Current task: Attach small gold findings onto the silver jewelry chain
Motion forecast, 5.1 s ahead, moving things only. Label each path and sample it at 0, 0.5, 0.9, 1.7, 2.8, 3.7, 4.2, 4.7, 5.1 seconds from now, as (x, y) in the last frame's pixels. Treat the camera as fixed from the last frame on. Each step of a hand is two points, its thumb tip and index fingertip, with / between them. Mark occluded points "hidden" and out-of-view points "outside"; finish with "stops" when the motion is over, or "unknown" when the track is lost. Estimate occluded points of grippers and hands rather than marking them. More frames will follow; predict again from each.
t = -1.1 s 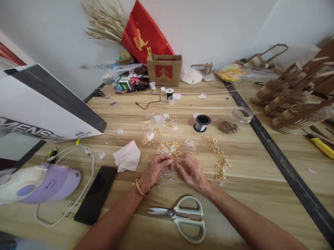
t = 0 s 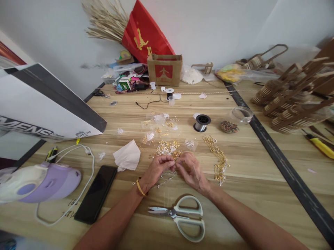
thin silver beaded chain: (167, 178) (167, 179) (167, 178) (167, 178) (166, 180) (164, 181) stops
left hand: (175, 163)/(175, 165) (175, 161)/(174, 164) (174, 162)/(173, 163) (176, 162)/(174, 163) (175, 163)/(173, 164) (172, 163)/(172, 165) (157, 153)/(161, 148) (160, 152)/(164, 146) (164, 153)/(167, 149)
right hand: (178, 165)/(177, 167) (177, 165)/(175, 165) (177, 165)/(176, 165) (177, 167)/(175, 161) (177, 165)/(175, 165) (176, 165)/(173, 166) (179, 162)/(178, 163) (183, 157)/(182, 159) (183, 156)/(182, 158)

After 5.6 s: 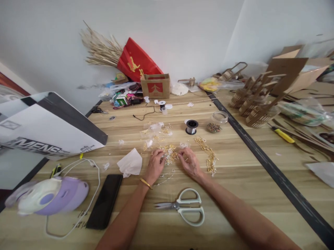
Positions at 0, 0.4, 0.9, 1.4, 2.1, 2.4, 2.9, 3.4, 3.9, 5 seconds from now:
right hand: (179, 154)/(178, 157) (180, 154)/(179, 156) (180, 154)/(179, 156) (180, 154)/(179, 156) (176, 150)/(177, 152) stops

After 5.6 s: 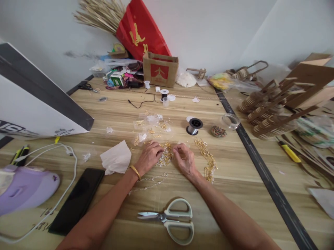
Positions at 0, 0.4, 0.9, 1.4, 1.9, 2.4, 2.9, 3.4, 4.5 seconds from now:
right hand: (174, 150)/(173, 152) (174, 151)/(173, 152) (174, 150)/(173, 152) (174, 150)/(173, 152) (173, 151)/(173, 152) (173, 151)/(172, 153) (172, 151)/(172, 152) (173, 155)/(171, 156) (171, 157)/(169, 158)

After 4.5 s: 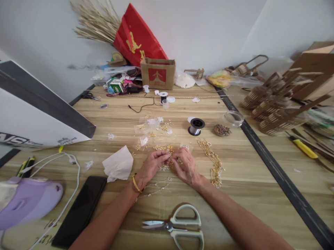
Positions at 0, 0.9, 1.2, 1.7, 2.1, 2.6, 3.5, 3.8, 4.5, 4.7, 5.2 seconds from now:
left hand: (170, 157)/(169, 156) (170, 157)/(170, 156) (170, 157)/(170, 157) (170, 158)/(170, 157) (170, 158)/(170, 157) (171, 159)/(170, 158) (170, 157)/(169, 158) (169, 156)/(169, 157) (173, 161)/(174, 162) stops
right hand: (173, 160)/(171, 161) (173, 162)/(171, 162) (173, 162)/(171, 162) (173, 161)/(171, 162) (173, 161)/(170, 161) (173, 161)/(171, 161) (173, 161)/(170, 161) (173, 160)/(170, 160) (180, 151)/(179, 152) stops

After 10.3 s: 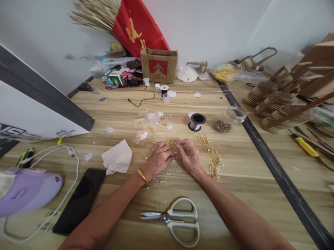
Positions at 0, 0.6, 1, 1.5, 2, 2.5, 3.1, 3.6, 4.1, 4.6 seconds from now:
left hand: (174, 156)/(174, 159) (171, 154)/(172, 157) (169, 150)/(169, 150) (168, 151)/(167, 148) (169, 152)/(168, 150) stops
right hand: (178, 146)/(177, 147) (178, 146)/(177, 147) (177, 147)/(176, 150) (174, 154)/(171, 155) stops

